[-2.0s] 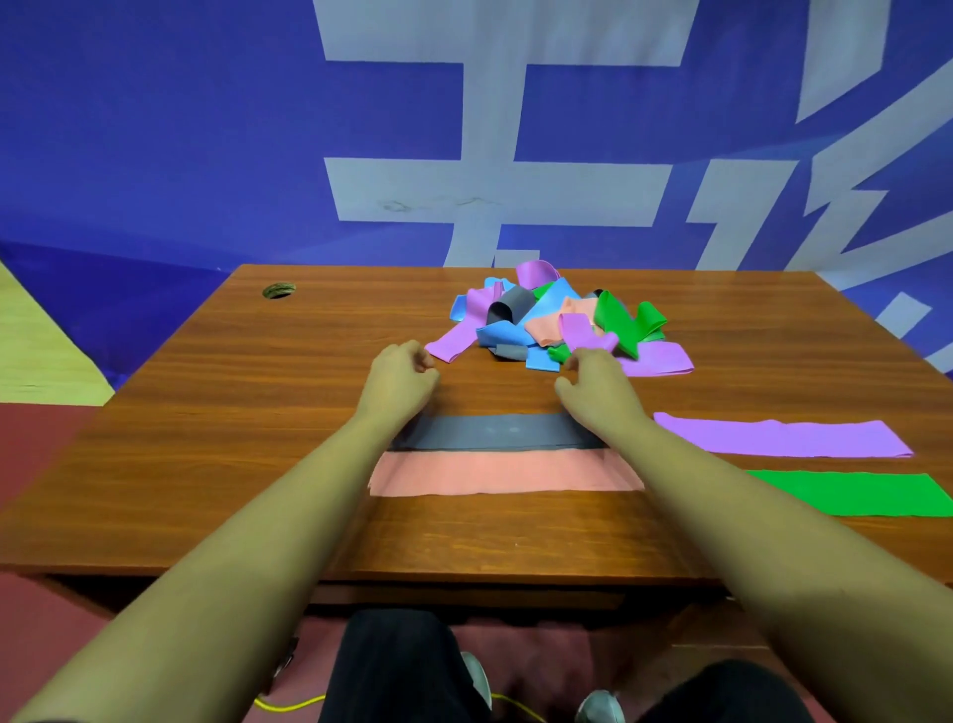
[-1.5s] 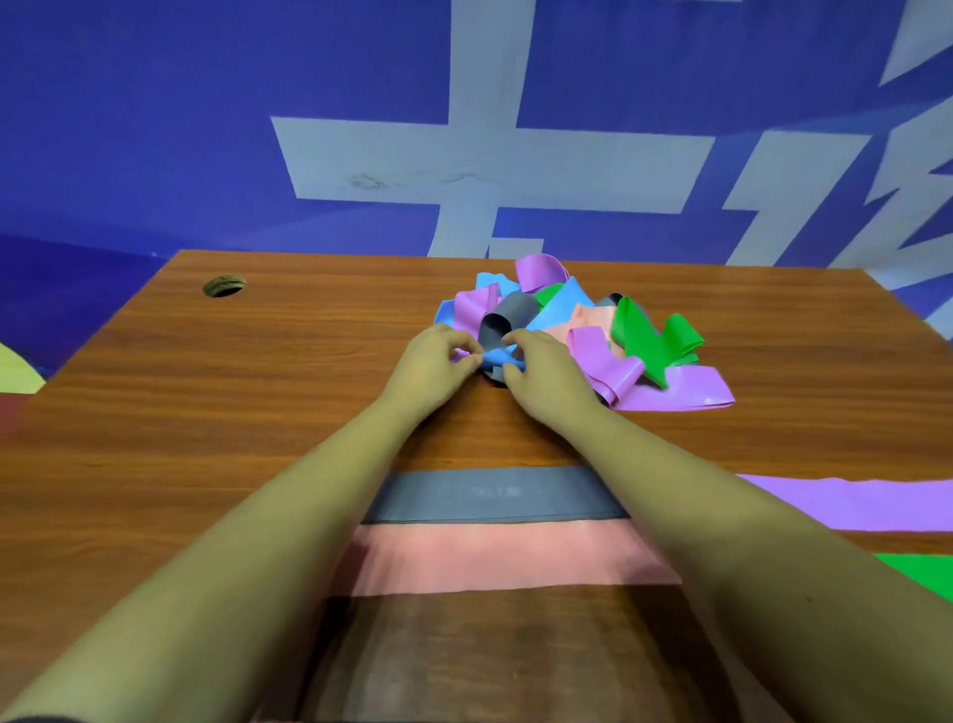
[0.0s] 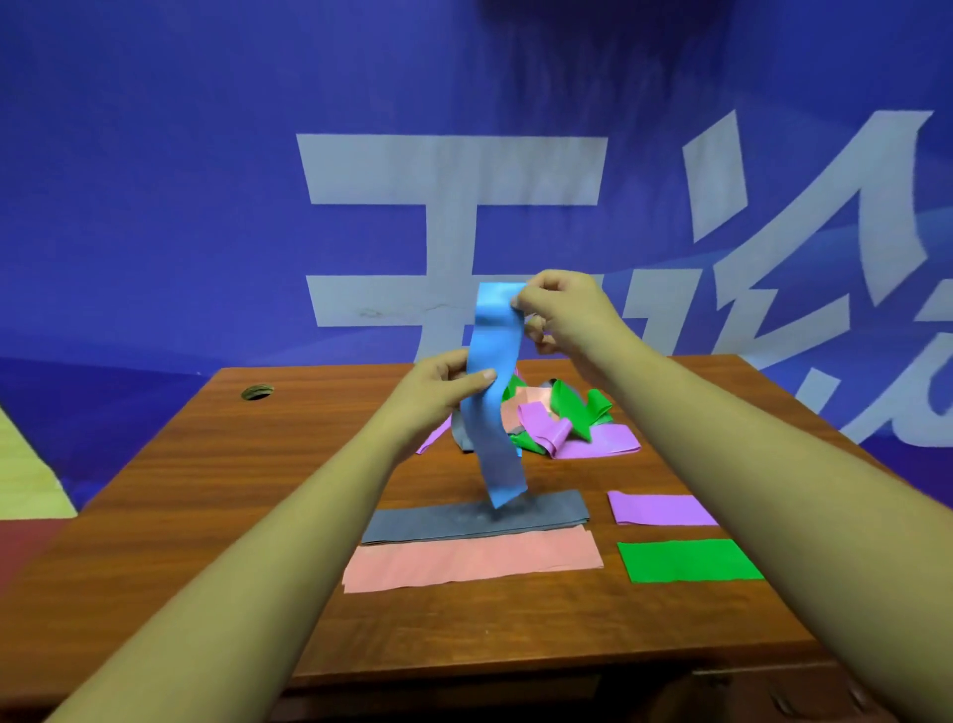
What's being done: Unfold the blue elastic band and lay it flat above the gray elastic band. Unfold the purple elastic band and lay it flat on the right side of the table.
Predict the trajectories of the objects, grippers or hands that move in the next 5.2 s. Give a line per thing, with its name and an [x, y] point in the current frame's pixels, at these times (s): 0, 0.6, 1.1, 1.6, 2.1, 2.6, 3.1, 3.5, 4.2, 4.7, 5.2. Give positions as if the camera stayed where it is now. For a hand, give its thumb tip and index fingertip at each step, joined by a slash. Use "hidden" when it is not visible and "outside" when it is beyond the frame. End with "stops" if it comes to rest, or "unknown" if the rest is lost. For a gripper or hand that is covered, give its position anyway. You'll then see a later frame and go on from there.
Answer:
blue elastic band: [490, 394] [490, 423] [477, 461] [456, 481] [462, 477] [472, 477] stops
purple elastic band: [566, 438] [566, 438] [566, 438] [566, 438] [566, 438] [545, 418] [534, 368] [545, 378] [546, 423] [573, 442] [630, 475]
left hand: [493, 377]/[503, 361] [456, 457]/[444, 473] [380, 480]/[386, 480] [358, 475]/[355, 468] [367, 485]/[363, 471] [498, 478]/[505, 471] [508, 405]/[513, 419] [500, 378]/[507, 374] [527, 363]/[553, 348] [566, 405]/[566, 384] [584, 511]/[574, 512]
right hand: [517, 304]/[524, 303] [567, 350]/[569, 346] [587, 431]/[592, 428] [554, 459]/[561, 464] [565, 470]/[564, 471] [558, 434]/[559, 419] [556, 336]/[551, 321] [548, 364]/[541, 345] [548, 341]/[552, 352] [575, 344]/[574, 347] [686, 390]/[680, 396]

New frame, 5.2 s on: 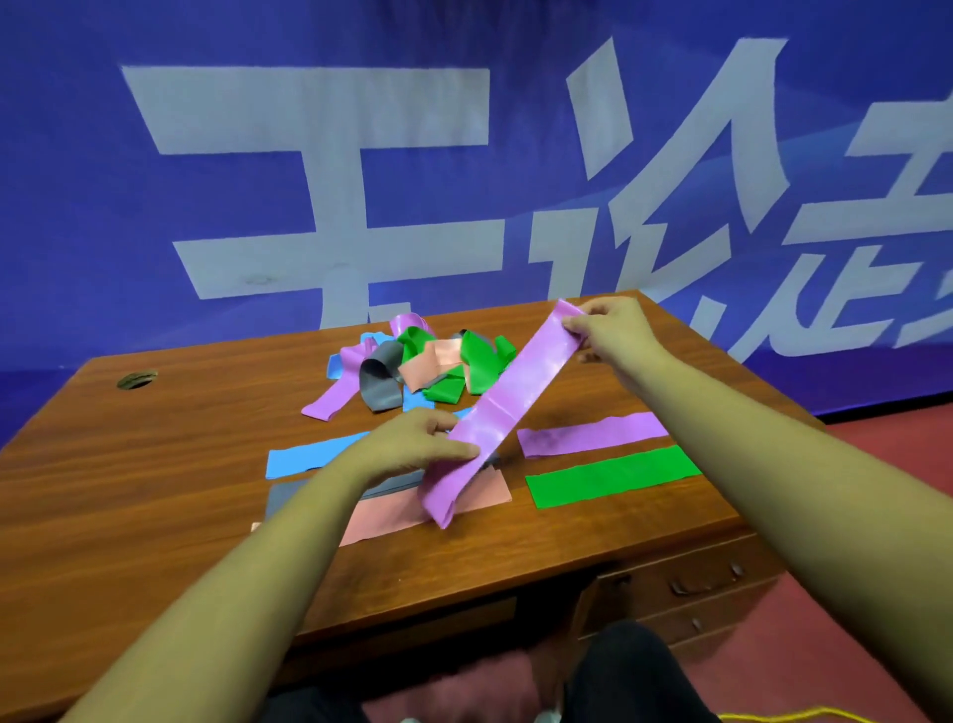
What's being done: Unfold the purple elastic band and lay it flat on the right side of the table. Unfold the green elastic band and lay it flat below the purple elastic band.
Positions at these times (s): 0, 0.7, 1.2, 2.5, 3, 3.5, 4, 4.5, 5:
purple elastic band: [503, 407] [603, 426] stops
green elastic band: [479, 362] [479, 362] [479, 362] [479, 362] [480, 356] [498, 340] [509, 349] [502, 273] [534, 348]
pink elastic band: [432, 361] [432, 361] [432, 361] [432, 361] [432, 361] [471, 321] [484, 345] [498, 352] [464, 333]
left hand: [480, 450]/[474, 453] [523, 416]/[517, 418] [535, 421]/[530, 417] [464, 386]/[457, 383] [475, 373]/[470, 373] [473, 267]/[465, 270] [471, 257]/[479, 255] [484, 272]/[483, 268] [460, 270]/[471, 264]
right hand: [572, 322]/[568, 329] [685, 394]/[694, 392] [685, 403]/[693, 401] [531, 383]/[530, 378] [490, 373]/[497, 374] [499, 271]/[501, 272] [493, 264]/[500, 244] [514, 272]/[507, 275] [544, 274]/[536, 282]

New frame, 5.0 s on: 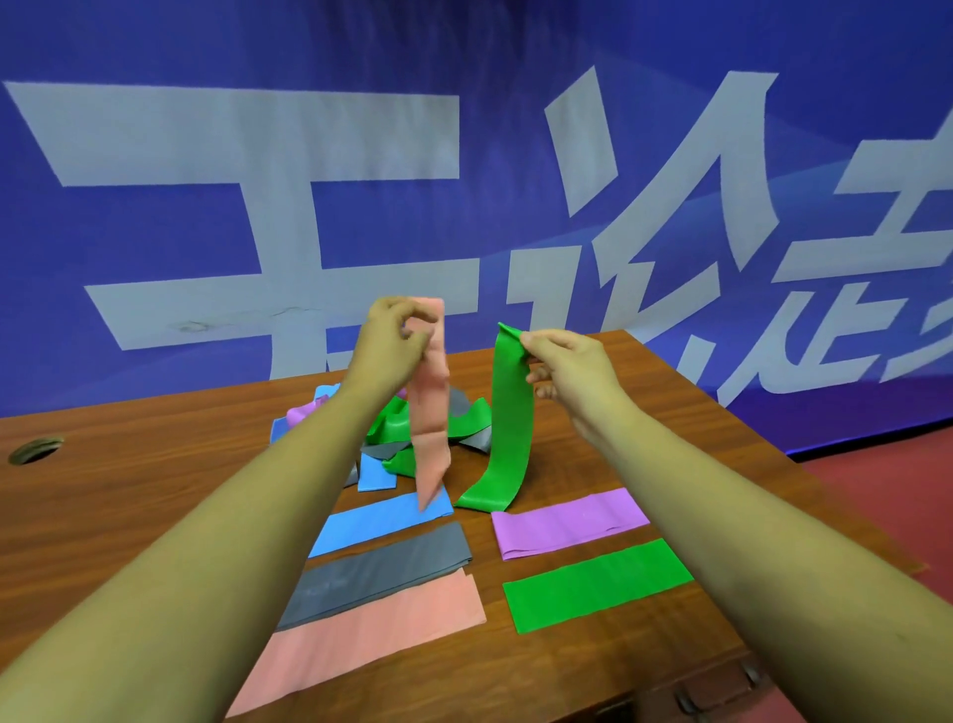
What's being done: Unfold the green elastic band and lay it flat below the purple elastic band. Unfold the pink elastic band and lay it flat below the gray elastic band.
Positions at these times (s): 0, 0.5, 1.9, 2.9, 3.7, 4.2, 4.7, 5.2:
green elastic band: [512, 422] [490, 436] [600, 527] [657, 627] [671, 615] [626, 654] stops
pink elastic band: [429, 402] [423, 434] [411, 450] [411, 450] [411, 450] [411, 450] [417, 448] [409, 390]
left hand: [423, 329]/[436, 321] [399, 413]/[402, 396] [533, 560]/[522, 549] [520, 597]/[533, 588] [518, 581]/[532, 578] [448, 498]/[450, 492] [413, 467]/[411, 434] [370, 379]/[378, 375]
right hand: [523, 338]/[513, 346] [501, 327]/[494, 351] [655, 343]/[654, 347] [720, 526]/[726, 534] [752, 526]/[746, 533] [620, 486]/[621, 477] [453, 467]/[452, 457] [450, 392]/[450, 393]

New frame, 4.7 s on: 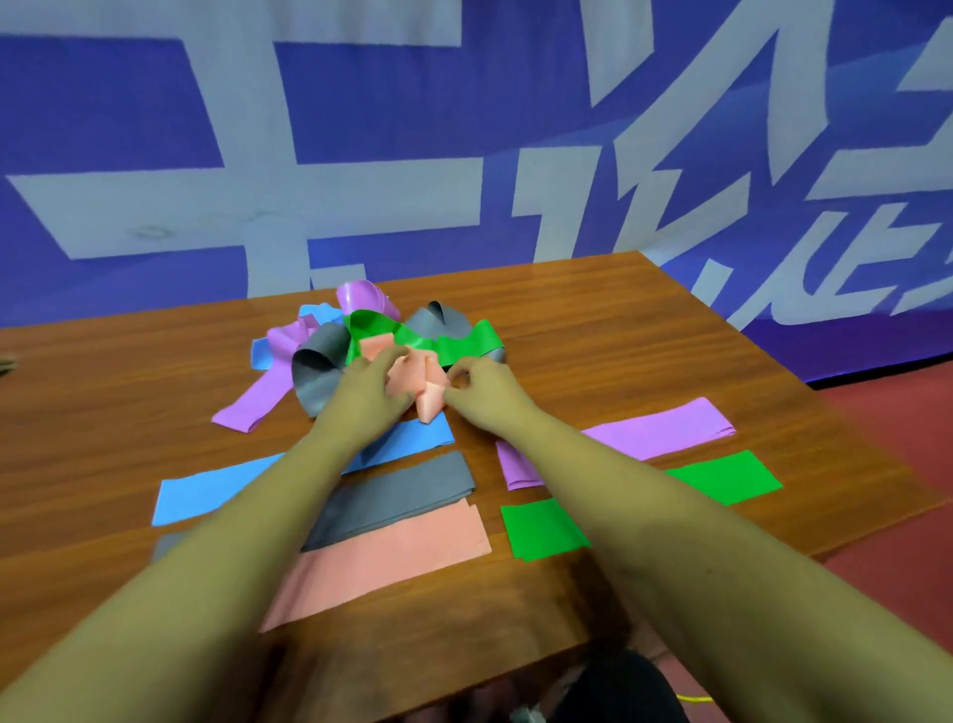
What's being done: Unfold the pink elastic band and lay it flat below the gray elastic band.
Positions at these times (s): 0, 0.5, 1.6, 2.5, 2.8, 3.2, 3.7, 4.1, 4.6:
pink elastic band: [414, 373] [405, 306] [494, 394] [515, 432] [452, 429] [389, 490] [408, 449] [403, 457] [413, 425]
left hand: [410, 393]/[407, 358] [359, 292]/[367, 288] [433, 294]/[458, 284] [460, 391]/[458, 404] [372, 307]/[376, 322] [359, 277]/[342, 254] [357, 290]/[368, 290] [414, 376]/[410, 353] [415, 466]/[421, 441]
right hand: [454, 394]/[453, 383] [452, 309]/[452, 310] [469, 177]/[470, 196] [497, 222]/[486, 237] [492, 293]/[518, 332] [410, 304]/[411, 298] [385, 299]/[389, 275] [396, 234]/[400, 250] [472, 249]/[466, 253]

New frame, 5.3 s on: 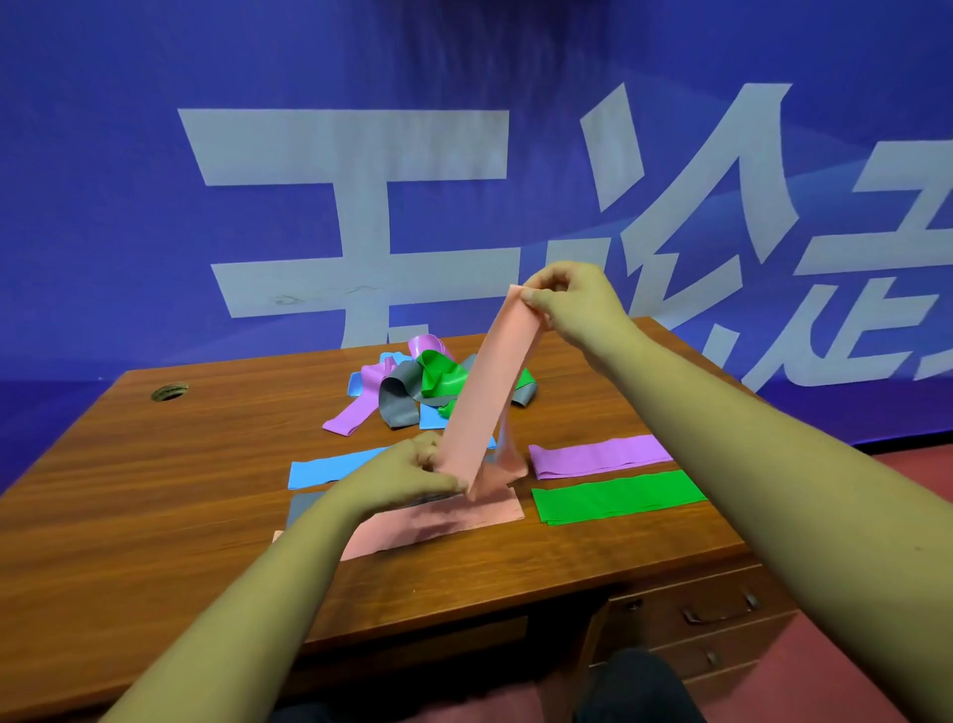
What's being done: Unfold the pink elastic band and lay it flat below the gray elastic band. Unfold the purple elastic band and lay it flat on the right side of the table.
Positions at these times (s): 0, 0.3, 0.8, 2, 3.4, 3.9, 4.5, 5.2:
pink elastic band: [487, 391] [481, 394] [446, 407] [404, 521] [416, 531] stops
purple elastic band: [362, 401] [362, 401] [362, 401] [362, 401] [362, 401] [339, 373] [318, 316] [420, 360]
left hand: [468, 486]/[462, 480] [428, 473]/[425, 478] [356, 443]/[368, 454] [284, 532]/[282, 534] [316, 440]/[328, 425] [332, 388]/[340, 388] [308, 263]/[318, 260] [430, 328]/[437, 322]
right hand: [529, 287]/[524, 289] [546, 298]/[542, 301] [539, 340]/[536, 337] [505, 483]/[508, 476] [395, 416]/[395, 416] [352, 391]/[353, 391] [344, 260]/[339, 257] [418, 285]/[422, 290]

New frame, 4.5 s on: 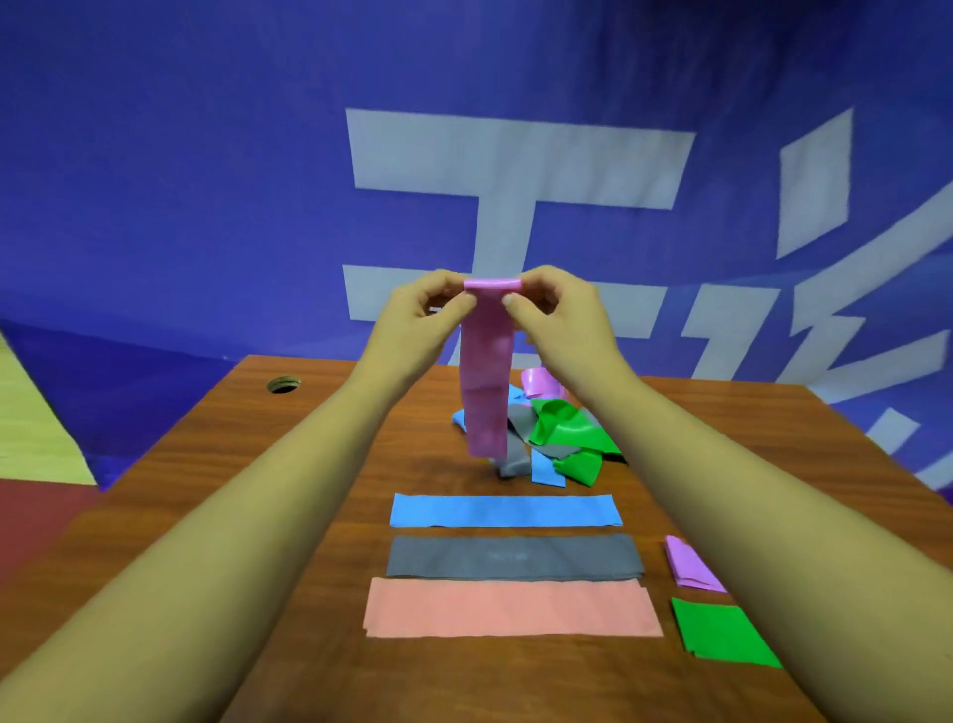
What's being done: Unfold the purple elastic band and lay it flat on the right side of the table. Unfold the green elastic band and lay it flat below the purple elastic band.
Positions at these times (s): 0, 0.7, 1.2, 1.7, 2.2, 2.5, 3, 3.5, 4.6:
purple elastic band: [487, 368] [619, 456] [742, 508] [793, 546] [809, 573] [804, 572] [794, 575] stops
green elastic band: [573, 429] [573, 429] [573, 429] [573, 429] [573, 429] [573, 429] [573, 429] [609, 439] [685, 403]
left hand: [470, 296]/[483, 294] [624, 408]/[624, 396] [678, 572]/[681, 577] [667, 536]/[664, 538] [694, 540]/[687, 526] [685, 545]/[685, 540] [678, 519]/[665, 513] [610, 440]/[593, 423] [674, 395]/[667, 363]
right hand: [510, 297]/[505, 292] [616, 350]/[616, 355] [813, 378]/[823, 389] [902, 513]/[917, 520] [912, 552]/[923, 562] [893, 548]/[903, 556] [864, 535]/[868, 520] [683, 440]/[686, 444] [753, 289]/[746, 293]

